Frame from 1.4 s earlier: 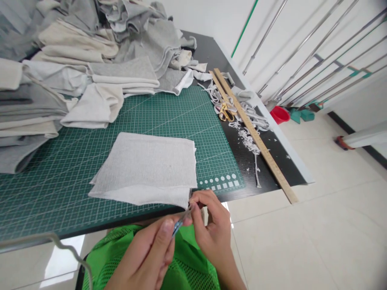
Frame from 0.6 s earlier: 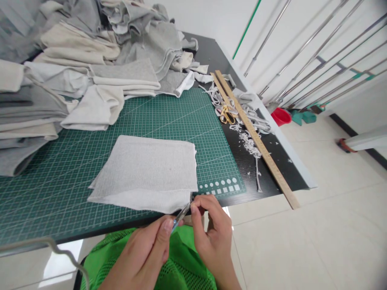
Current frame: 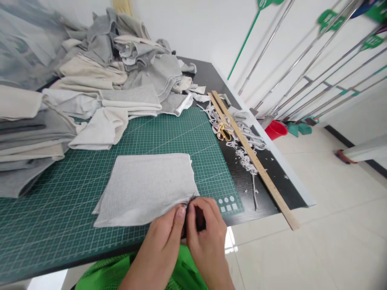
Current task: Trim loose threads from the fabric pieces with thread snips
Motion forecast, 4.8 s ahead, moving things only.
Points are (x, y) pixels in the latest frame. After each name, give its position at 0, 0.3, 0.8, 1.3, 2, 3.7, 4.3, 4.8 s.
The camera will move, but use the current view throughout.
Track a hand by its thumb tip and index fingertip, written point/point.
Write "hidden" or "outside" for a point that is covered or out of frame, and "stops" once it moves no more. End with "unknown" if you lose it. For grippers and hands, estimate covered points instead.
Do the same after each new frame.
blue thread snips: (187, 206) (186, 175) (186, 178) (185, 177) (186, 177) (143, 123) stops
folded light gray fabric piece: (148, 188) (143, 178) (144, 176) (144, 175) (144, 175) (154, 173) stops
left hand: (187, 210)/(191, 225) (186, 174)/(184, 195) (185, 175)/(181, 196) (186, 174)/(179, 196) (187, 173)/(180, 196) (147, 121)/(150, 121) (149, 124)/(152, 123) (150, 124)/(152, 122)
right hand: (193, 207)/(188, 208) (194, 176)/(189, 180) (193, 176)/(190, 182) (194, 174)/(190, 181) (195, 174)/(191, 180) (186, 124)/(188, 122) (222, 129)/(226, 126) (216, 133)/(215, 133)

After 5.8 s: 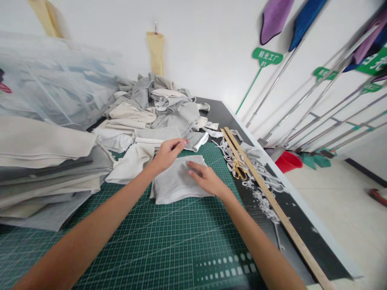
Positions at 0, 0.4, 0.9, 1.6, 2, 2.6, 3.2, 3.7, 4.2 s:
blue thread snips: (178, 144) (187, 177) (191, 188) (186, 185) (188, 185) (204, 200) (206, 196) (210, 190) (209, 191)
left hand: (188, 145)/(188, 144) (195, 184)/(197, 176) (195, 191)/(199, 186) (189, 189)/(191, 182) (192, 188)/(192, 183) (205, 192)/(208, 202) (206, 190)/(210, 198) (212, 187)/(214, 194) (212, 188)/(214, 193)
right hand: (190, 173)/(186, 164) (219, 188)/(208, 176) (215, 191)/(209, 187) (210, 191)/(207, 194) (214, 189)/(212, 193) (215, 188)/(214, 192) stops

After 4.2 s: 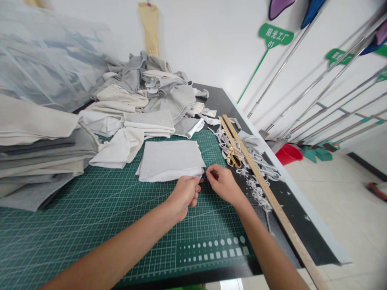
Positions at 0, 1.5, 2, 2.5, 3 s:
blue thread snips: (199, 177) (171, 154) (166, 152) stops
left hand: (202, 173)/(204, 179) (173, 153)/(172, 159) (168, 151)/(169, 159) stops
right hand: (208, 173)/(206, 177) (253, 167)/(251, 170) (253, 173)/(253, 175) (205, 175)/(203, 173) (206, 173)/(204, 176)

